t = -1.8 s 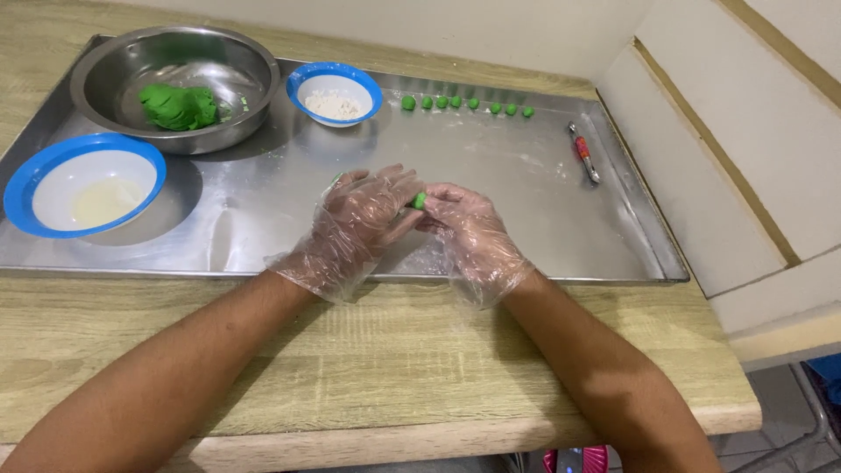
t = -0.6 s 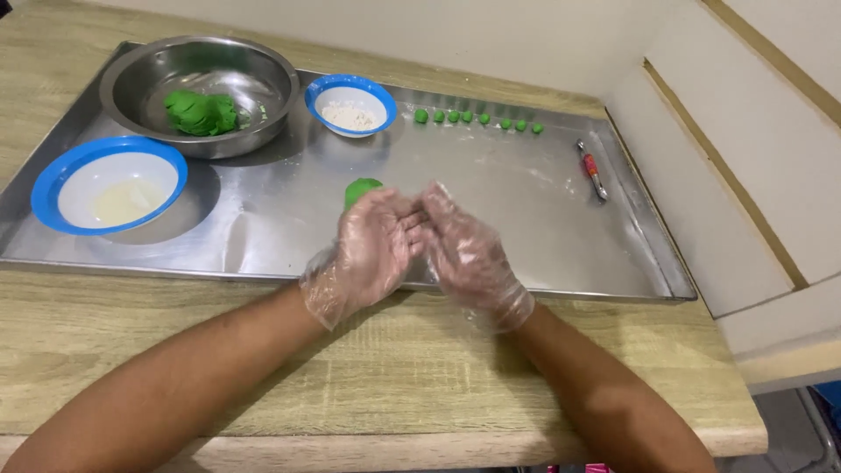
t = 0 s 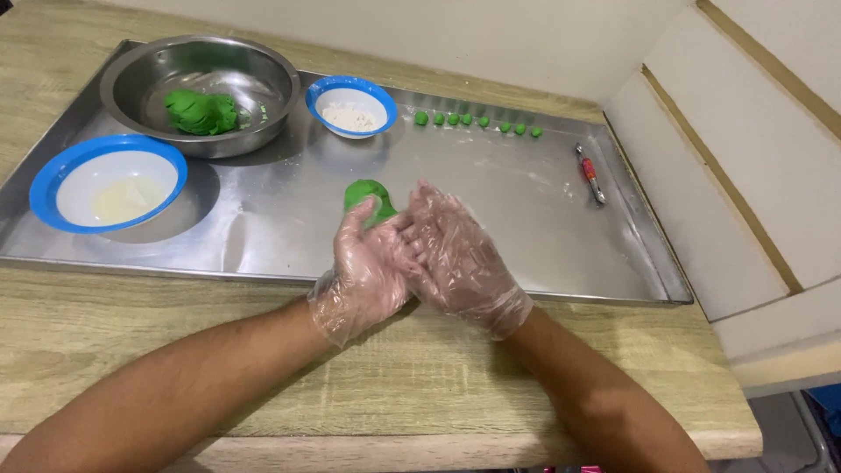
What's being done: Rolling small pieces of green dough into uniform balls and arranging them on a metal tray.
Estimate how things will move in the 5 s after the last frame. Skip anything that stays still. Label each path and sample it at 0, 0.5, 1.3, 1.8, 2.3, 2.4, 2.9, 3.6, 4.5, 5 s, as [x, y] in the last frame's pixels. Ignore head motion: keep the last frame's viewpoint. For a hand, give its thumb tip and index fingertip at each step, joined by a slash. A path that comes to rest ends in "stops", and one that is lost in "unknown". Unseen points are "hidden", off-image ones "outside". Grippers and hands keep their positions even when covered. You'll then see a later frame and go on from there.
left hand: [371, 200]/[424, 208] [365, 194]/[429, 198] [380, 239]/[442, 211] [407, 198]/[440, 215] [374, 179]/[454, 188] [386, 183]/[460, 193] [445, 196]/[472, 201] [420, 176]/[498, 211] [434, 157]/[477, 186] [438, 187]/[453, 198]
right hand: [402, 275]/[407, 204] [383, 318]/[369, 244] [397, 315]/[385, 238] [415, 284]/[404, 212] [400, 302]/[392, 229] [400, 302]/[392, 229] [403, 288]/[397, 219] [416, 270]/[411, 203] [412, 257]/[413, 195] [416, 241]/[419, 182]

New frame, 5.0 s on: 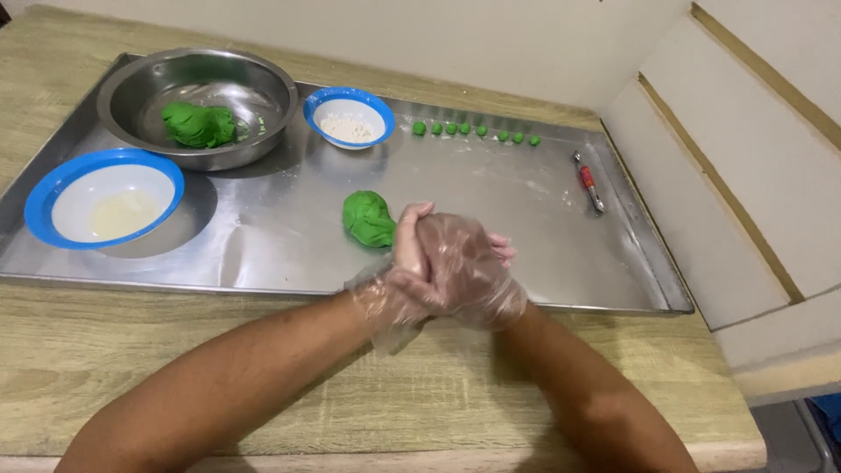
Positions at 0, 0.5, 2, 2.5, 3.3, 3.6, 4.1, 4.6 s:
small green dough ball: hidden hidden hidden [419, 235] [428, 222] [430, 217] [438, 219] [445, 221]
left hand: [434, 200]/[449, 210] [426, 183]/[475, 194] [386, 200]/[470, 211] [339, 166]/[418, 167] [449, 213]/[451, 218] [431, 197]/[440, 213] [449, 216]/[446, 210] [450, 215]/[458, 215]
right hand: [412, 257]/[414, 197] [390, 270]/[393, 212] [410, 253]/[411, 189] [415, 255]/[403, 202] [431, 231]/[432, 204] [433, 223]/[432, 210] [438, 226]/[432, 208] [439, 224]/[438, 205]

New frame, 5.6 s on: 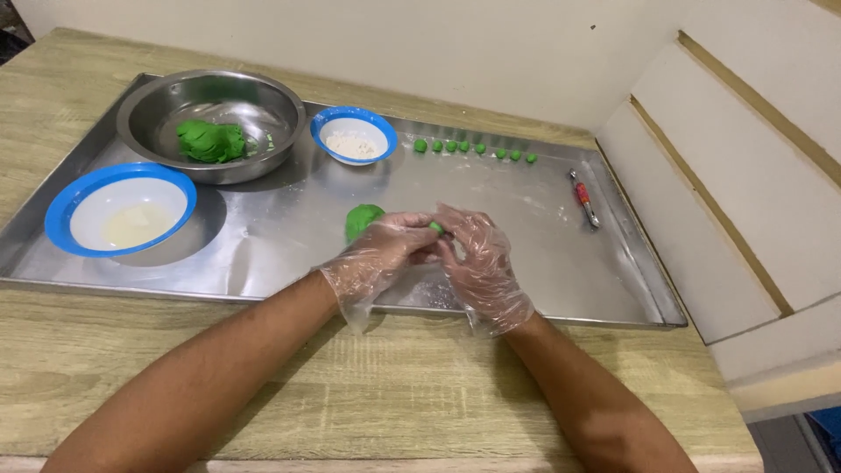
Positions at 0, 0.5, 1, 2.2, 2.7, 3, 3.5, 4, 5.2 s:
small green dough ball: [435, 227] [442, 234] hidden [565, 196] [551, 209] [533, 177] stops
left hand: [449, 230]/[451, 228] [455, 219]/[460, 218] [454, 234]/[457, 229] [429, 319]/[423, 337] [414, 354]/[421, 327] [371, 353]/[375, 316] [388, 353]/[388, 348] [371, 335]/[370, 330] [405, 278]/[402, 254]
right hand: [439, 239]/[436, 214] [431, 238]/[433, 220] [436, 242]/[431, 216] [574, 215]/[569, 213] [568, 260]/[549, 201] [545, 206]/[555, 216] [383, 395]/[399, 365] [379, 353]/[392, 358] [395, 254]/[402, 277]

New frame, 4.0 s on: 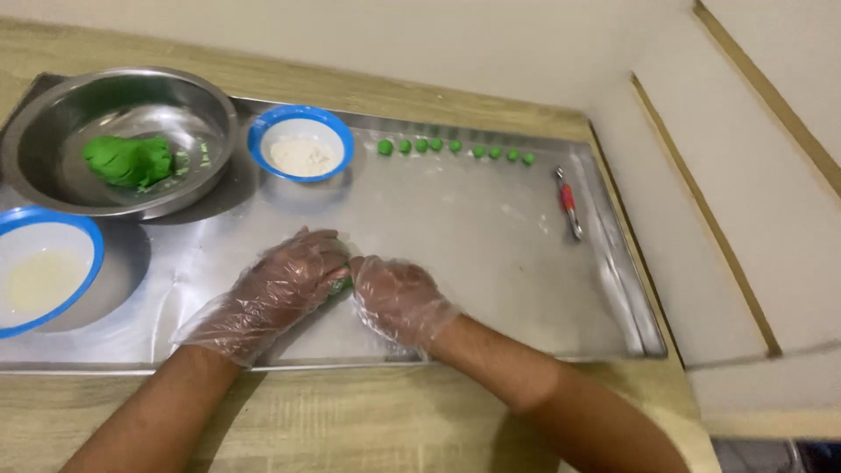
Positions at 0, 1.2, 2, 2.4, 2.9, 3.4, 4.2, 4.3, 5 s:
left hand: [348, 273]/[347, 266] [384, 209]/[380, 181] [386, 198]/[379, 154] [362, 200]/[372, 170] [364, 195]/[371, 158] [367, 199]/[376, 166] [368, 213]/[375, 172] [370, 222]/[372, 179] [376, 198]/[376, 181]
right hand: [359, 290]/[374, 294] [369, 183]/[378, 210] [386, 191]/[399, 211] [382, 199]/[385, 218] [390, 200]/[392, 211] [387, 195]/[388, 204] [395, 202]/[399, 200] [399, 203]/[399, 196] [387, 191]/[377, 190]

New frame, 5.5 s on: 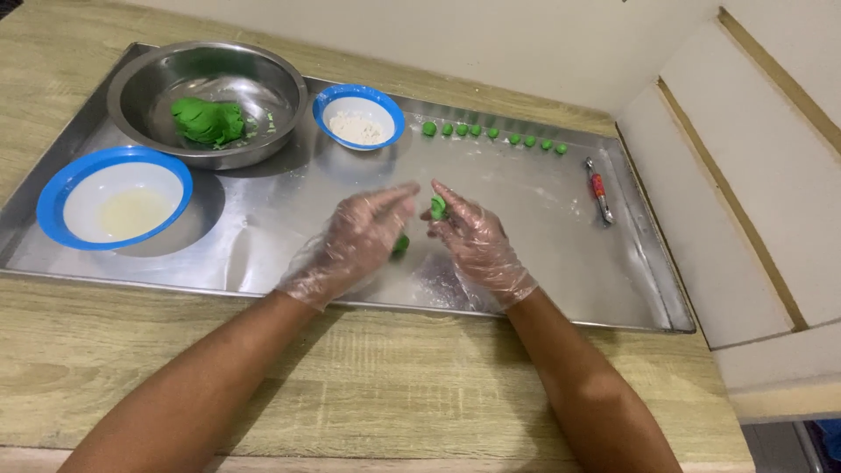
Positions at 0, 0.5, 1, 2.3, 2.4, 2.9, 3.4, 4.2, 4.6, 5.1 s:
small green dough ball: [438, 208] [427, 214] [416, 222] [415, 213] [415, 213] [420, 219] [421, 219] [423, 220] [419, 226] [415, 234]
left hand: [417, 208]/[422, 189] [442, 216]/[443, 231] [427, 225]/[432, 211] [427, 220]/[427, 206] [428, 221]/[427, 208] [419, 217]/[437, 201] [429, 224]/[434, 209] [418, 213]/[449, 199] [431, 223]/[438, 212] [424, 224]/[439, 215]
right hand: [433, 223]/[431, 180] [412, 224]/[417, 208] [411, 233]/[415, 204] [423, 230]/[414, 206] [424, 232]/[420, 198] [420, 228]/[419, 197] [416, 235]/[419, 206] [424, 223]/[427, 204] [425, 226]/[428, 214] [407, 238]/[411, 213]

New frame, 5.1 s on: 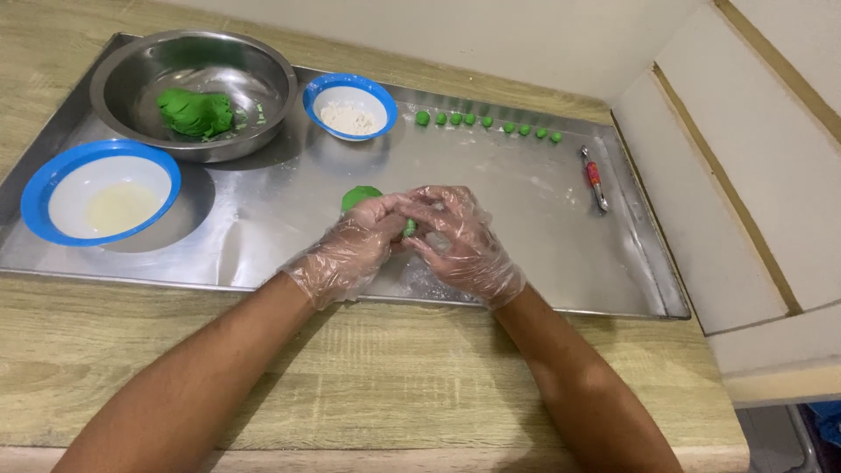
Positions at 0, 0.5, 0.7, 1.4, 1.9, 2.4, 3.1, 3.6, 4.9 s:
small green dough ball: [409, 227] [413, 222] [419, 208] [399, 229] hidden hidden hidden [413, 229] [431, 212]
left hand: [417, 217]/[433, 208] [415, 208]/[433, 202] [426, 214]/[432, 200] [403, 209]/[426, 205] [489, 308]/[453, 261] [449, 271]/[427, 257] [454, 303]/[447, 300] [406, 193]/[436, 211] [418, 204]/[431, 206]
right hand: [401, 231]/[404, 206] [413, 221]/[415, 207] [419, 214]/[430, 183] [441, 193]/[446, 182] [462, 179]/[475, 184] [448, 182]/[468, 185] [465, 180]/[471, 183] [464, 208]/[463, 198] [425, 216]/[422, 190]

